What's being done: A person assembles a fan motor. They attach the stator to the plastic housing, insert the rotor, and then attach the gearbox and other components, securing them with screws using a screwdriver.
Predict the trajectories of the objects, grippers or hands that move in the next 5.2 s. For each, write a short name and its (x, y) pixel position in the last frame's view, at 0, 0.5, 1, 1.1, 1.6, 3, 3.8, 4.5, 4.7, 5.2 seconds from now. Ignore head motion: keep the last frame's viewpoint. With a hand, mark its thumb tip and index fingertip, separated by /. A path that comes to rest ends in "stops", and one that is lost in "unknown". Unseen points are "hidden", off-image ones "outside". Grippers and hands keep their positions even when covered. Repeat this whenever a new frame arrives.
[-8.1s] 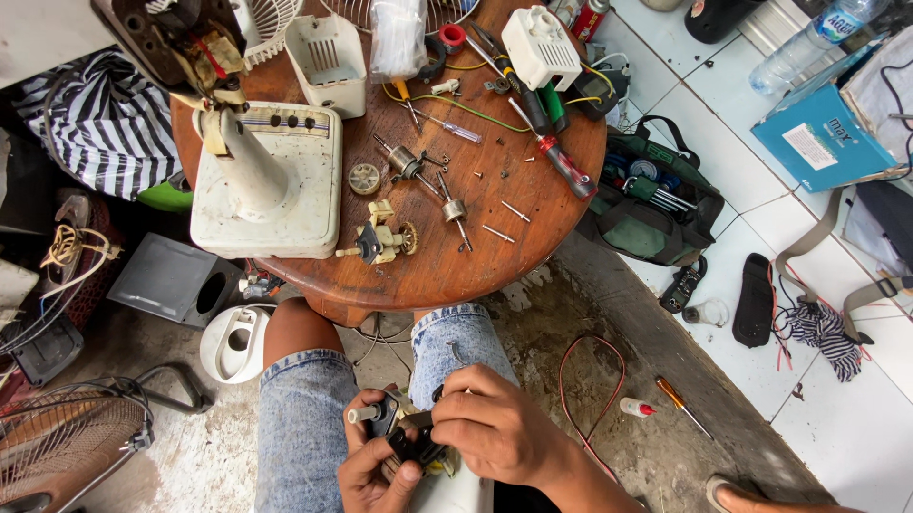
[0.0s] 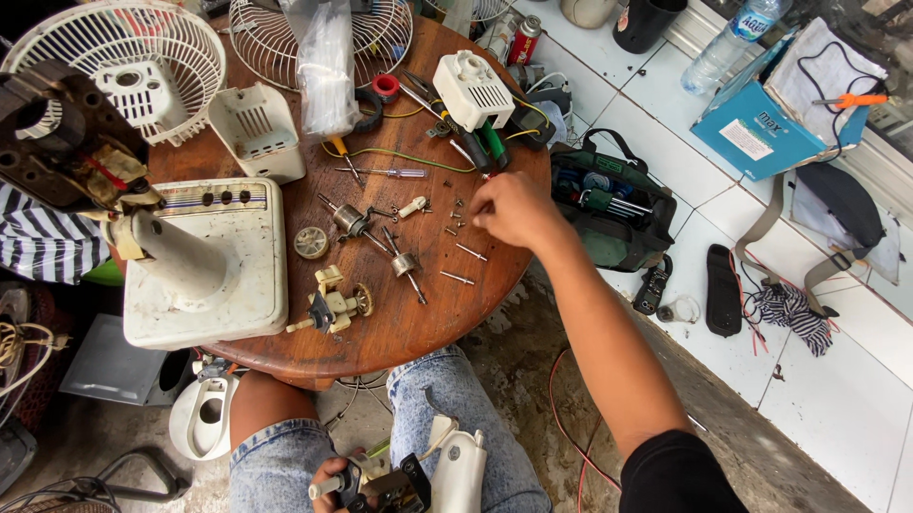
motor stator with yellow coil: hidden hidden (386, 494) (378, 501) (392, 496) (398, 477) (411, 478) (404, 474) stops
right hand: (473, 220)/(471, 217) (481, 195)/(475, 191) (445, 365)/(429, 328) (424, 487)/(394, 410) outside/(412, 422) outside/(419, 425) outside/(421, 436) (491, 333)/(497, 299) (490, 246)/(489, 233) (464, 223)/(458, 220)

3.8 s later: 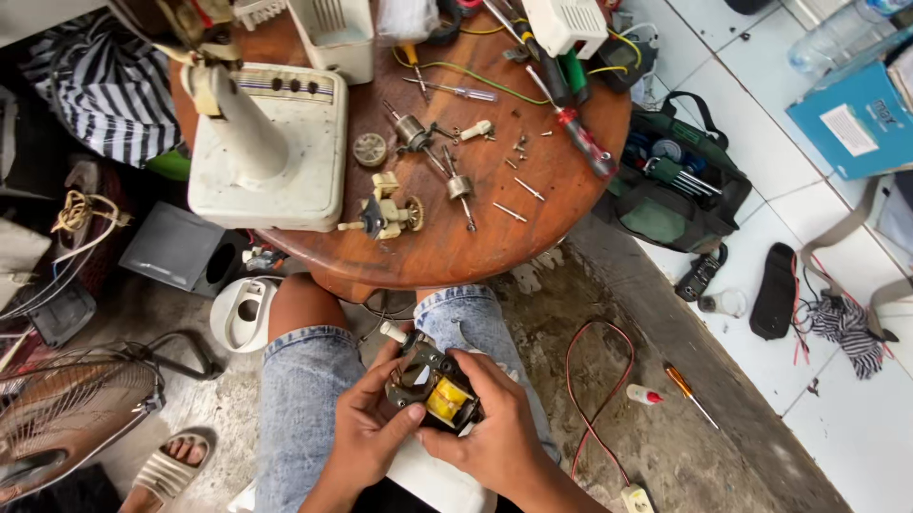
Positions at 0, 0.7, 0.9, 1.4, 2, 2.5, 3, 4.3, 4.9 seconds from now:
right hand: (427, 425)/(451, 351) (538, 266)/(550, 234) (550, 181)/(552, 169) (526, 155)/(519, 152) (457, 378)/(458, 378) (462, 379)/(449, 373) (454, 379)/(446, 368) (432, 375)/(445, 369) (437, 374)/(449, 373)

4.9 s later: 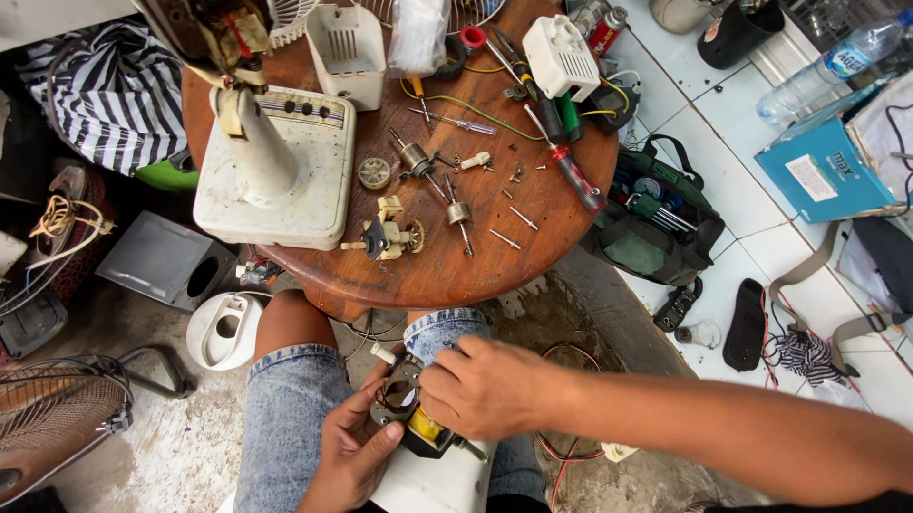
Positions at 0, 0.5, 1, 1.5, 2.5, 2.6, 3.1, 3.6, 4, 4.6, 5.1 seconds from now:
left hand: (400, 430)/(392, 377) (396, 425)/(388, 376) (404, 426)/(396, 375) (400, 422)/(393, 374) (397, 417)/(390, 372) (398, 418)/(392, 371) (405, 427)/(397, 379) (412, 431)/(405, 382) (417, 441)/(411, 386) stops
right hand: (434, 395)/(445, 395) (445, 387)/(446, 389) (433, 397)/(445, 386) (437, 399)/(456, 396) (506, 188)/(516, 192) (504, 186)/(501, 182) (445, 396)/(446, 390) (449, 401)/(439, 389) (444, 400)/(458, 406) (450, 400)/(469, 412) (459, 408)/(460, 414)

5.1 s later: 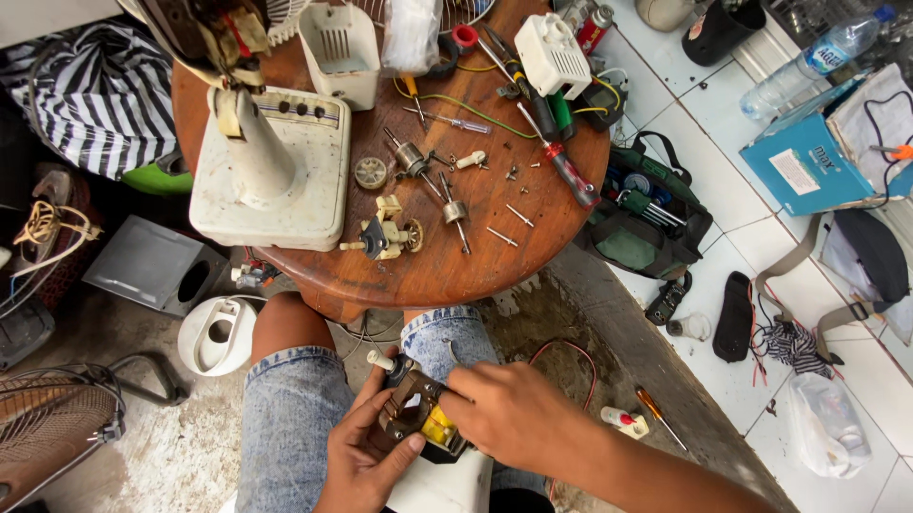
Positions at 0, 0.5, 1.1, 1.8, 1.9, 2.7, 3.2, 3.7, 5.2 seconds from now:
thin metal pin: (501, 237) (501, 237) (501, 237) (494, 231) (492, 231) (487, 399) (452, 406) hidden hidden
left hand: (424, 439)/(414, 389) (420, 444)/(407, 384) (416, 435)/(404, 383) (406, 423)/(402, 384) (407, 422)/(403, 384) (411, 432)/(403, 386) (411, 440)/(398, 390) (411, 440)/(402, 391) (419, 441)/(409, 396)
right hand: (462, 407)/(463, 413) (456, 414)/(474, 422) (442, 411)/(459, 413) (497, 208)/(492, 209) (492, 206)/(484, 206) (497, 397)/(493, 394) (481, 418)/(475, 423) (433, 411)/(467, 433) (435, 407)/(473, 437)

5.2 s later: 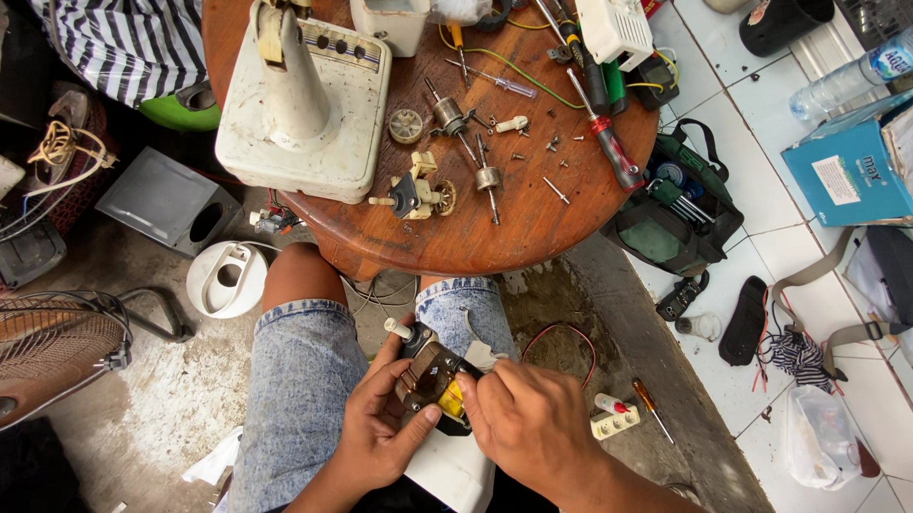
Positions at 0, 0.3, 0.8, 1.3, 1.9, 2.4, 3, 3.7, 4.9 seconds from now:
motor stator with yellow coil: (438, 383) (441, 387) (444, 391) (444, 390) (439, 387) (439, 390) (443, 391) (447, 397) (450, 398)
thin metal pin: hidden hidden (472, 376) (468, 381) (470, 386) (474, 389) (476, 387) (479, 392) (489, 397)
left hand: (437, 407)/(431, 361) (437, 407)/(431, 364) (438, 413)/(424, 365) (440, 408)/(425, 365) (437, 417)/(423, 371) (440, 420)/(424, 380) (442, 420)/(414, 377) (451, 429)/(428, 379) (453, 432)/(433, 386)
right hand: (460, 375)/(497, 410) (451, 400)/(498, 401) (464, 390)/(499, 408) (472, 403)/(482, 384) (465, 413)/(485, 376) (473, 406)/(488, 391) (474, 419)/(490, 390) (491, 409)/(503, 401) (498, 417)/(507, 401)

